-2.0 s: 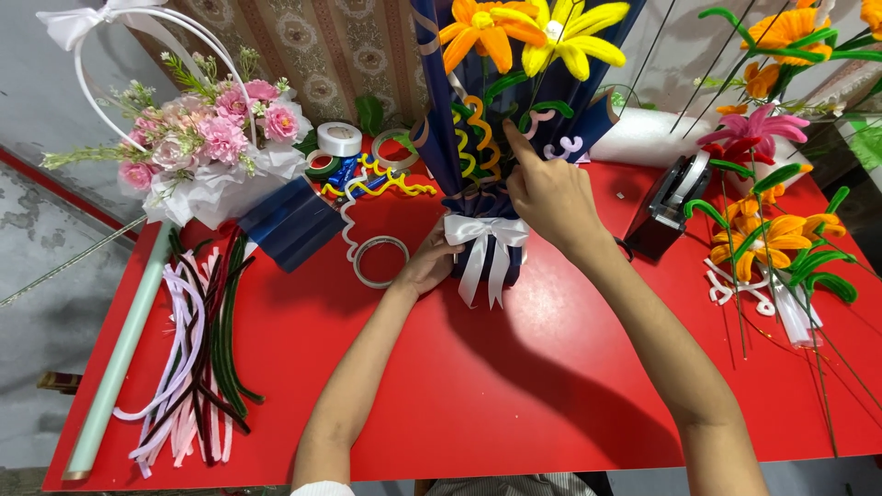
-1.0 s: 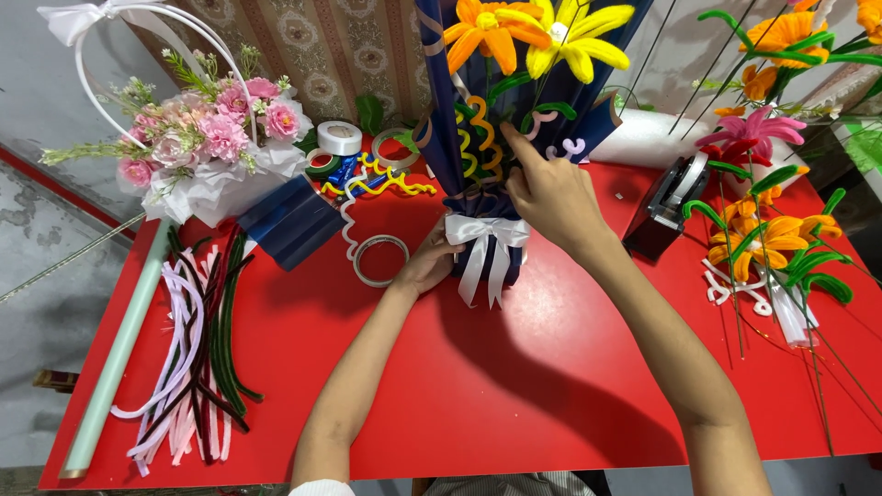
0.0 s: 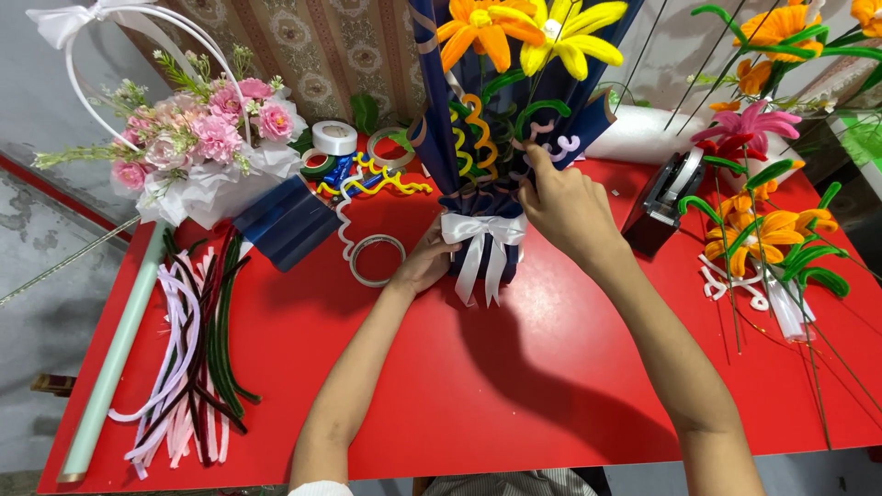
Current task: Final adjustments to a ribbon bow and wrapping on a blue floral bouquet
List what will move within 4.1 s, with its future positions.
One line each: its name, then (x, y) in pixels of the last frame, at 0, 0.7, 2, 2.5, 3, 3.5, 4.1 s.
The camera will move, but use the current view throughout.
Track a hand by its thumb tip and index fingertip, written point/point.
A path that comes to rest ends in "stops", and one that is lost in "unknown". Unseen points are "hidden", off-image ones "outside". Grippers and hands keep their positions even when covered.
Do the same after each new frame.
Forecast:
right hand: (524, 187)/(528, 149) (523, 188)/(524, 141) (531, 175)/(541, 121) (530, 182)/(542, 117) (534, 191)/(529, 137) (562, 226)/(569, 206) (516, 248)/(512, 218)

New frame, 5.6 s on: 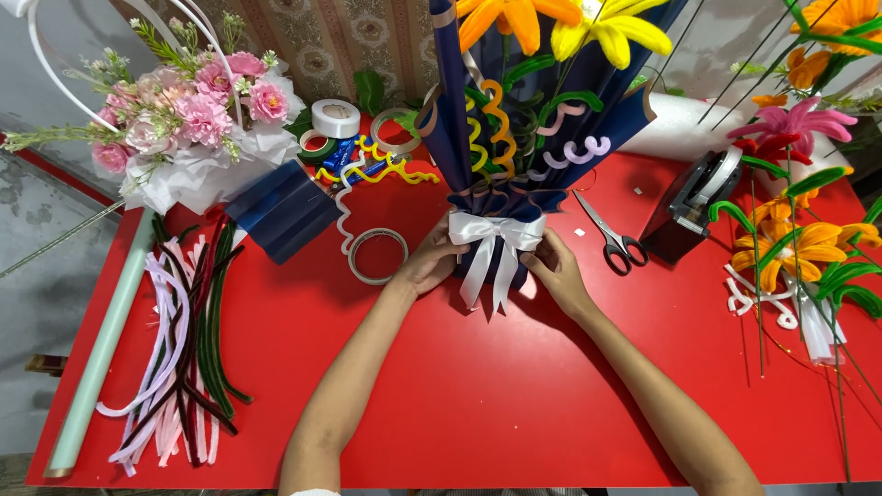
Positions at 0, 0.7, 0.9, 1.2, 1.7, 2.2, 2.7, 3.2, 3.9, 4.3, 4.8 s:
blue-wrapped flower bouquet with white bow: (507, 157) (510, 154) (510, 155) (511, 155) (516, 159) (491, 181) (497, 190) (491, 190) (496, 196) stops
left hand: (474, 251)/(466, 207) (476, 249)/(467, 207) (475, 251)/(467, 208) (474, 253)/(466, 208) (476, 260)/(471, 214) (458, 292)/(456, 247) (461, 298)/(457, 254) (451, 296)/(445, 248) stops
right hand: (521, 255)/(521, 227) (521, 254)/(519, 225) (522, 264)/(518, 227) (518, 262)/(514, 233) (532, 277)/(524, 241) (623, 236)/(654, 194) (576, 210)/(585, 183) (537, 97)/(556, 81) (520, 40)/(511, 27) (525, 35)/(530, 46) (517, 24)/(528, 40)

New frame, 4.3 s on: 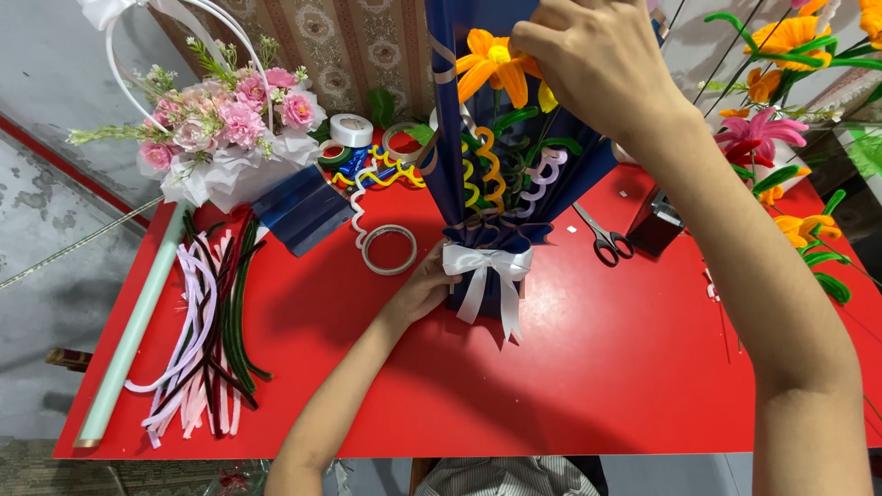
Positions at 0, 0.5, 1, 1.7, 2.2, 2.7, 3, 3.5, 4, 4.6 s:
right hand: (524, 37)/(528, 45) (518, 29)/(526, 42) (543, 24)/(542, 36) (518, 42)/(506, 39) (517, 33)/(515, 28) (513, 51)/(525, 54) (520, 50)/(511, 36) (503, 66)/(496, 72) (489, 93)/(485, 72) (578, 71)/(556, 53)

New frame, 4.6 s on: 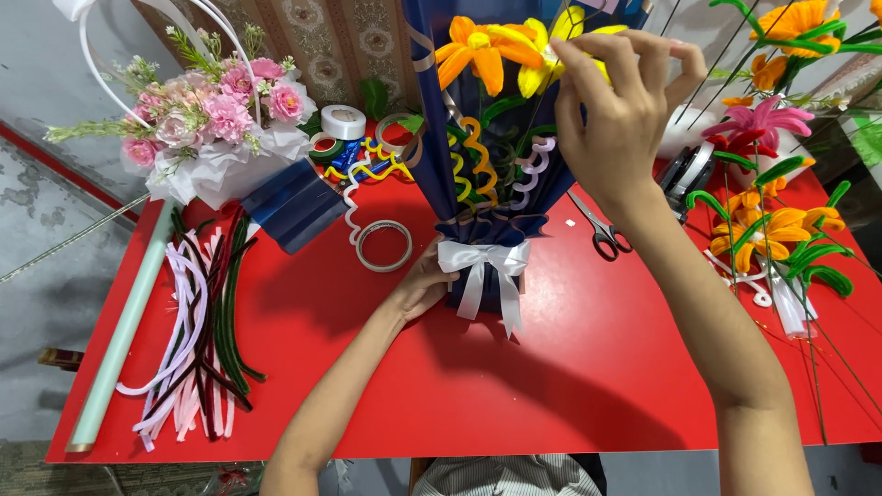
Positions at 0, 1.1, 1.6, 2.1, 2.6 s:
blue-wrapped flower bouquet with white bow: (493, 182) (492, 181) (494, 174) (510, 186) (510, 182)
left hand: (457, 277)/(450, 238) (457, 276)/(449, 239) (469, 275)/(463, 237) (478, 286)/(470, 245) (477, 285)/(467, 243)
right hand: (579, 64)/(556, 45) (671, 69)/(663, 38) (536, 274)/(537, 235) (531, 286)/(527, 256) (532, 284)/(528, 254)

